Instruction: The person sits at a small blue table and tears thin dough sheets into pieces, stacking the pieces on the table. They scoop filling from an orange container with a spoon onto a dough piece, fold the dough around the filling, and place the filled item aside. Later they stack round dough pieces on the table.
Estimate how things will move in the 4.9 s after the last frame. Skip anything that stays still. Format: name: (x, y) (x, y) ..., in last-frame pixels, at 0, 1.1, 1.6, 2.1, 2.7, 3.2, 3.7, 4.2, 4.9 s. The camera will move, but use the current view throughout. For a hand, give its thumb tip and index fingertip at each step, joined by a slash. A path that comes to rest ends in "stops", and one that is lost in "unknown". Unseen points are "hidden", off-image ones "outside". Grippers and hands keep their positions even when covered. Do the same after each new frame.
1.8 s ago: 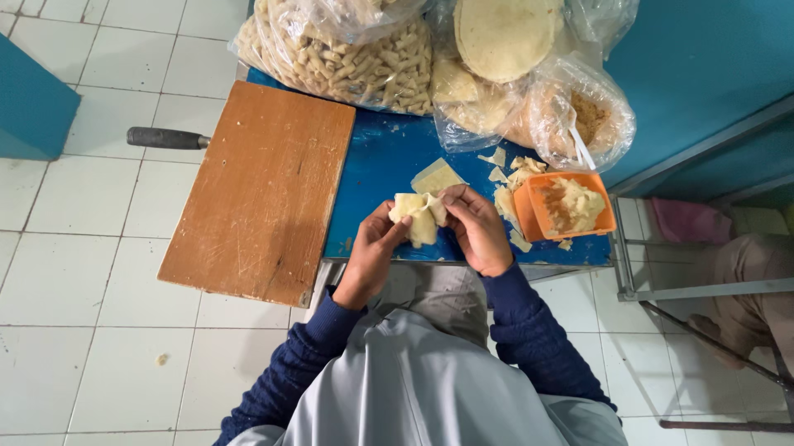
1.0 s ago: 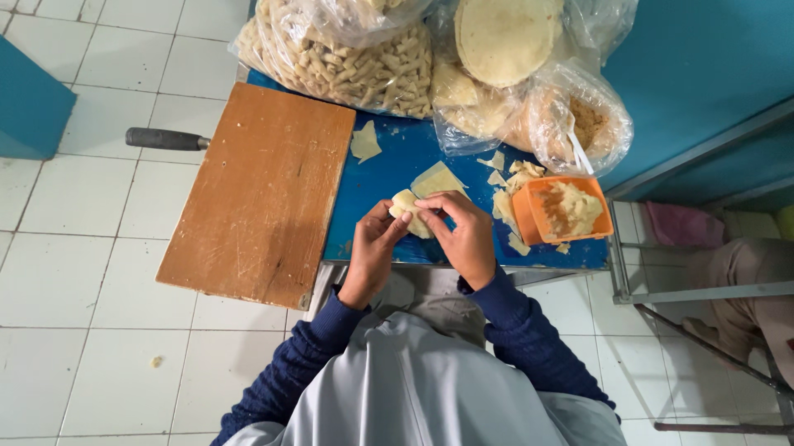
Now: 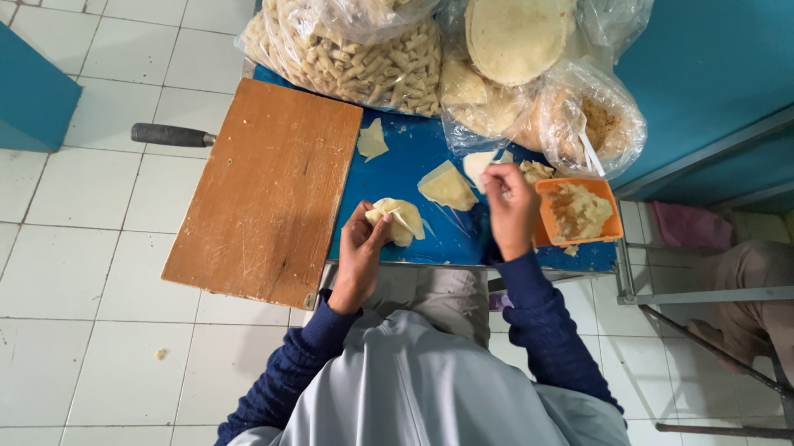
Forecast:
thin dough wrapper piece: (398, 219) (404, 226) (399, 214) (421, 209) (413, 224) (419, 226) (422, 231) (395, 226) (409, 229)
thin dough wrapper piece: (480, 167) (439, 196) hidden hidden hidden hidden hidden hidden hidden
thin dough wrapper piece: hidden (468, 188) (447, 202) (449, 194) (449, 194) (449, 194) (449, 194) (449, 194) hidden
left hand: (388, 214)/(384, 220) (390, 214)/(393, 218) (372, 209)/(391, 201) (414, 217)/(419, 199) (416, 216)/(415, 219) (425, 229)/(422, 228) (419, 226)/(412, 237) (391, 222)/(391, 227) (421, 225)/(407, 229)
right hand: (483, 176)/(485, 175) (479, 182)/(479, 181) (446, 217)/(446, 210) (426, 222)/(431, 216) (437, 228)/(434, 216) (433, 227)/(431, 229) (442, 222)/(439, 226) (483, 201)/(482, 198) (429, 239)/(436, 225)

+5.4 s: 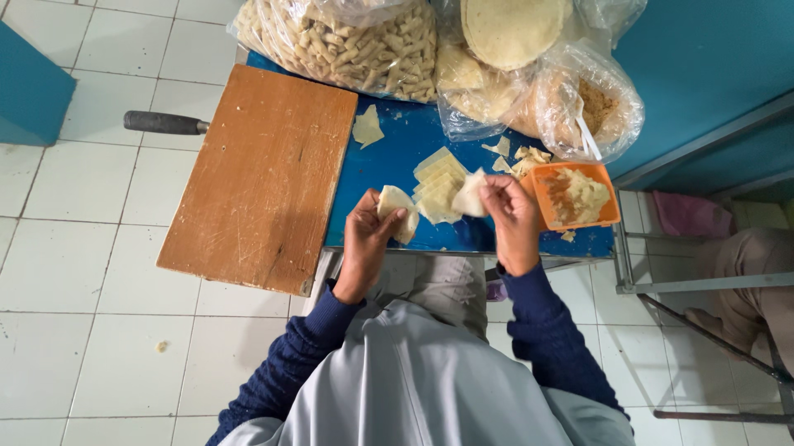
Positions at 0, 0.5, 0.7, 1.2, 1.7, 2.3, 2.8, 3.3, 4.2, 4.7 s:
thin dough wrapper piece: (397, 211) (400, 211) (403, 216) (388, 216) (405, 219) (444, 224) stops
thin dough wrapper piece: hidden hidden hidden (438, 170) (442, 207) hidden hidden hidden hidden hidden
thin dough wrapper piece: (470, 195) (445, 204) (445, 206) (438, 205) hidden hidden hidden hidden hidden hidden
left hand: (403, 210)/(395, 214) (403, 210)/(402, 209) (404, 208)/(402, 210) (387, 207)/(382, 212) (407, 210)/(399, 212) (434, 220)/(433, 208) (442, 243)/(444, 217) (438, 247)/(436, 221) (440, 245)/(439, 220) (434, 243)/(430, 211)
right hand: (483, 188)/(481, 182) (460, 225)/(450, 216) (457, 228)/(449, 219) (457, 179)/(454, 178) (457, 227)/(443, 217) (454, 212)/(462, 213) (470, 215)/(475, 204) (527, 243)/(548, 226) (529, 240)/(548, 216) (468, 226)/(442, 196)

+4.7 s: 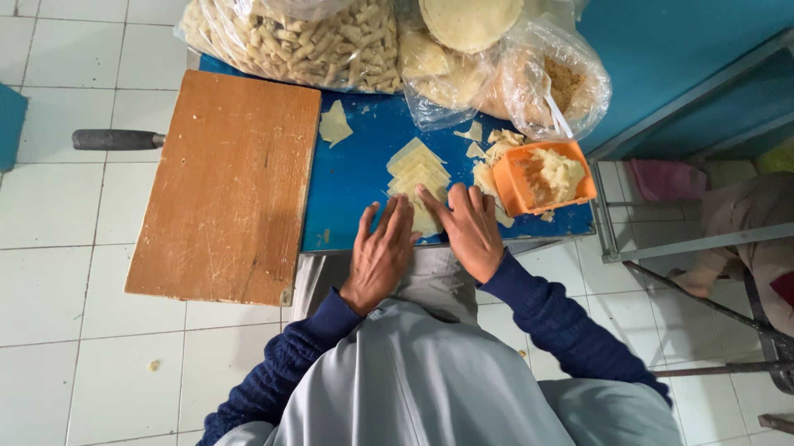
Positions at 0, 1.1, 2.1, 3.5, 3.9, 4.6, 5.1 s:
left hand: (417, 235)/(410, 204) (425, 232)/(411, 210) (428, 218)/(408, 199) (432, 214)/(407, 195) (420, 225)/(402, 205) (412, 227)/(401, 206) (401, 223)/(402, 210)
right hand: (449, 215)/(420, 187) (458, 202)/(428, 167) (458, 178)/(413, 158) (457, 162)/(425, 139) (569, 110)/(575, 105) (571, 131)/(570, 121) (576, 128)/(573, 120)

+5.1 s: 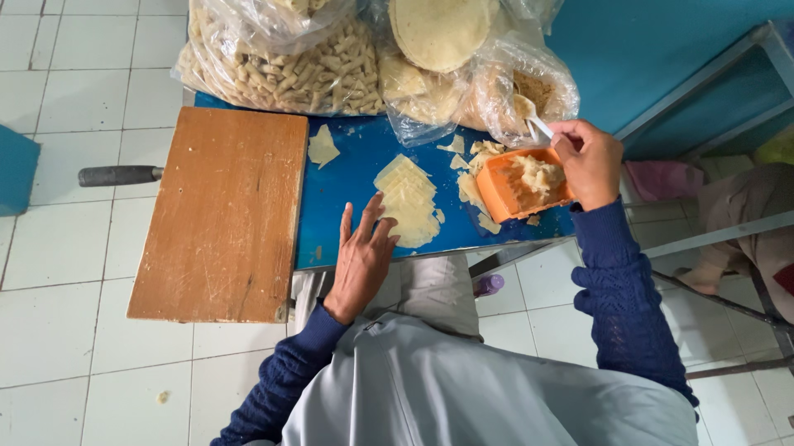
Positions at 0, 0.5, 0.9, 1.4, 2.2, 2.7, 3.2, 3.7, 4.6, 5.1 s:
white plastic spoon: (538, 124) (535, 127) (543, 123) (432, 228) (443, 223) (525, 112) (529, 124) stops
left hand: (394, 237)/(394, 224) (397, 240)/(379, 226) (400, 241)/(381, 229) (399, 236)/(384, 226) (395, 236)/(388, 225) (396, 233)/(390, 219) (396, 234)/(392, 219) (395, 231)/(398, 215) (408, 249)/(405, 226) (401, 223)/(401, 220)
right hand: (557, 134)/(553, 127) (553, 137)/(550, 128) (563, 139)/(560, 129) (456, 237)/(451, 228) (481, 237)/(468, 226) (527, 134)/(523, 117) (439, 232)/(440, 227) (436, 233)/(431, 215) (426, 217)/(426, 215) (422, 230)/(412, 220)

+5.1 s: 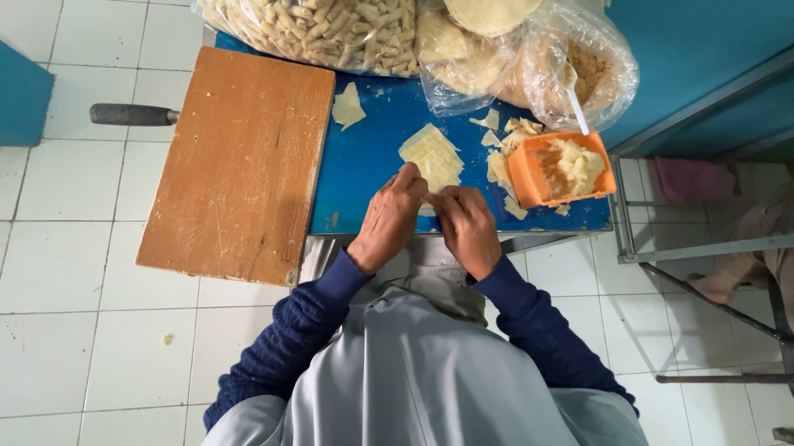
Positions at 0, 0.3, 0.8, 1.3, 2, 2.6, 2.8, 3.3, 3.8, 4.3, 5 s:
white plastic spoon: (576, 105) (576, 105) (576, 105) (576, 105) (576, 105) (576, 105) (576, 105) (576, 105) (581, 101) (595, 104) (457, 199)
thin dough wrapper piece: (432, 198) (433, 200) (435, 195) (437, 194) (448, 161) (453, 111) hidden hidden hidden hidden hidden
left hand: (420, 198)/(420, 195) (426, 208)/(421, 202) (425, 194)/(419, 194) (430, 199)/(426, 192) (437, 238)/(432, 198) (446, 245)/(443, 198) (446, 244)/(443, 198) (440, 245)/(445, 202) (435, 246)/(441, 206) (435, 247)/(442, 207) (397, 196)/(415, 177)
right hand: (441, 208)/(432, 196) (439, 207)/(438, 198) (440, 196)/(437, 187) (441, 200)/(439, 191) (458, 184)/(433, 151) (459, 108)/(457, 81) unknown

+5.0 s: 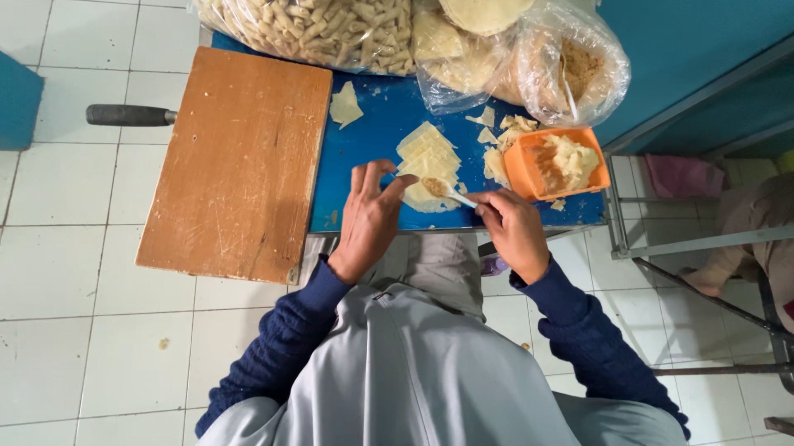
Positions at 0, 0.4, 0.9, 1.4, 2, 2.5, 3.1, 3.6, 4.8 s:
white plastic spoon: (454, 196) (456, 193) (486, 172) (570, 95) (558, 95) stops
left hand: (395, 194)/(413, 175) (401, 200)/(426, 180) (408, 203)/(396, 192) (410, 196)/(408, 199) (410, 200)/(413, 188) (422, 202)/(421, 183) (420, 200)/(425, 195) (415, 189)/(424, 185) (424, 191)/(425, 182)
right hand: (480, 207)/(470, 195) (483, 201)/(474, 190) (514, 186)/(507, 172) (566, 113)/(570, 96) (459, 199)/(462, 196) (455, 197)/(449, 186) (438, 217)/(438, 194) (438, 188)/(438, 181) (438, 190)/(436, 181)

